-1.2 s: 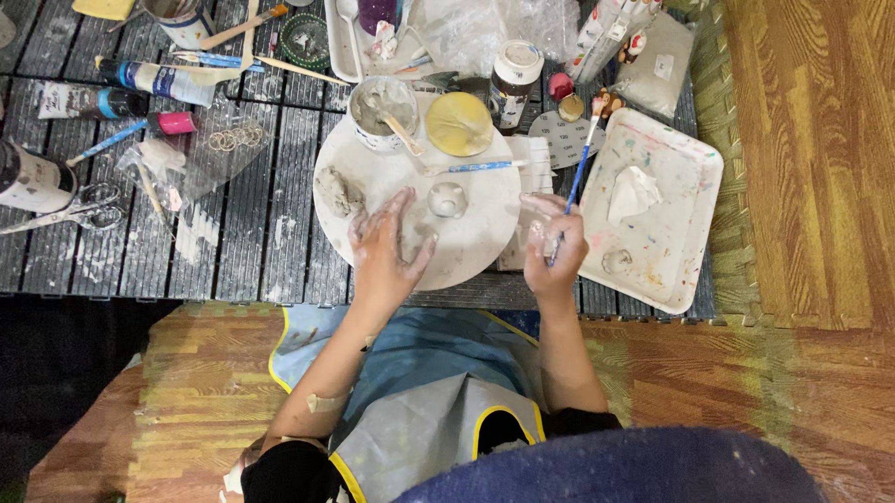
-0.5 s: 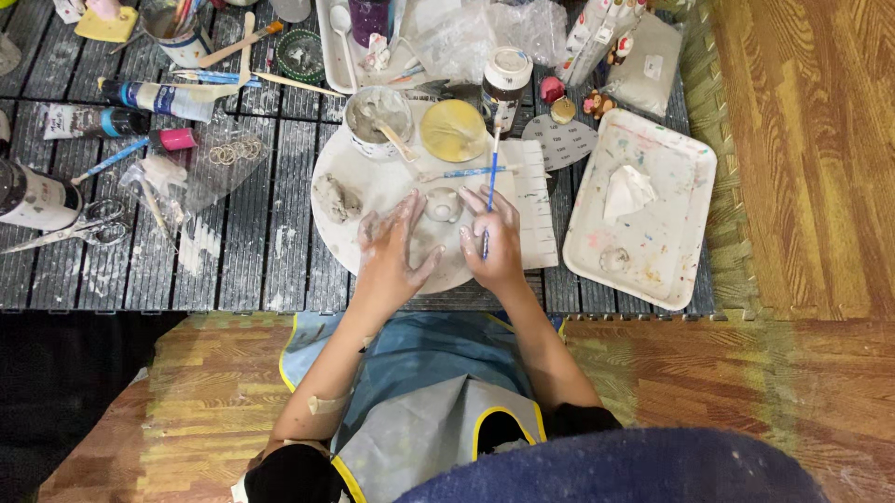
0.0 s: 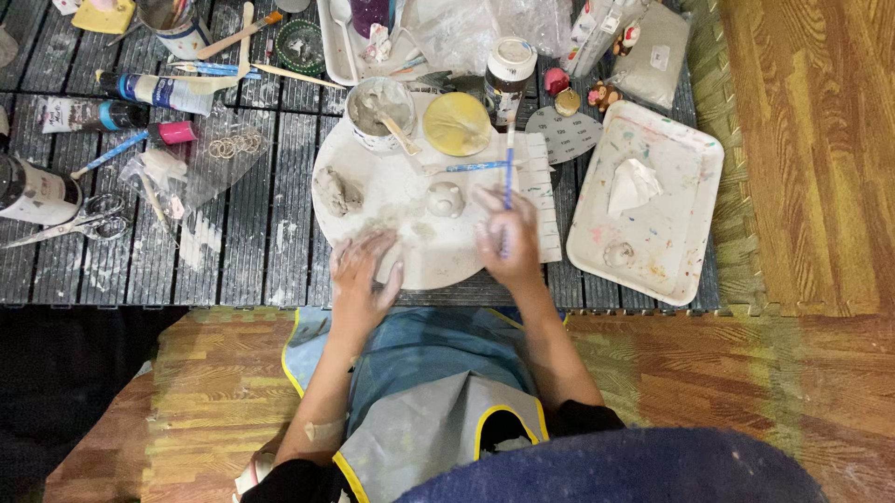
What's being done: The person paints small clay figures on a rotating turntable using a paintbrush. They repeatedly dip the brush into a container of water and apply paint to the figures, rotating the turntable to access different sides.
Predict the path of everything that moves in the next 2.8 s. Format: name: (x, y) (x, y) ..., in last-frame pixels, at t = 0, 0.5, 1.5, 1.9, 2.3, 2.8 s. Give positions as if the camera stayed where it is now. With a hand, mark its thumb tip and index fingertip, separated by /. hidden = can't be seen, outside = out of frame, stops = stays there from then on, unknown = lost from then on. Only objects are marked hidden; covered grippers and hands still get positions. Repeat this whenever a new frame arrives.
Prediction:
dark blue paintbrush: (508, 179) (602, 216) (522, 241) (476, 238) (511, 220) (469, 238)
left hand: (401, 264)/(393, 238) (344, 256)/(336, 224) (385, 272)/(370, 236) (384, 275)/(370, 240) (385, 276)/(372, 242) (393, 282)/(375, 249)
right hand: (480, 221)/(492, 228) (629, 249)/(611, 234) (540, 243)/(536, 238) (481, 241)/(477, 234) (523, 222)/(512, 217) (475, 244)/(471, 234)

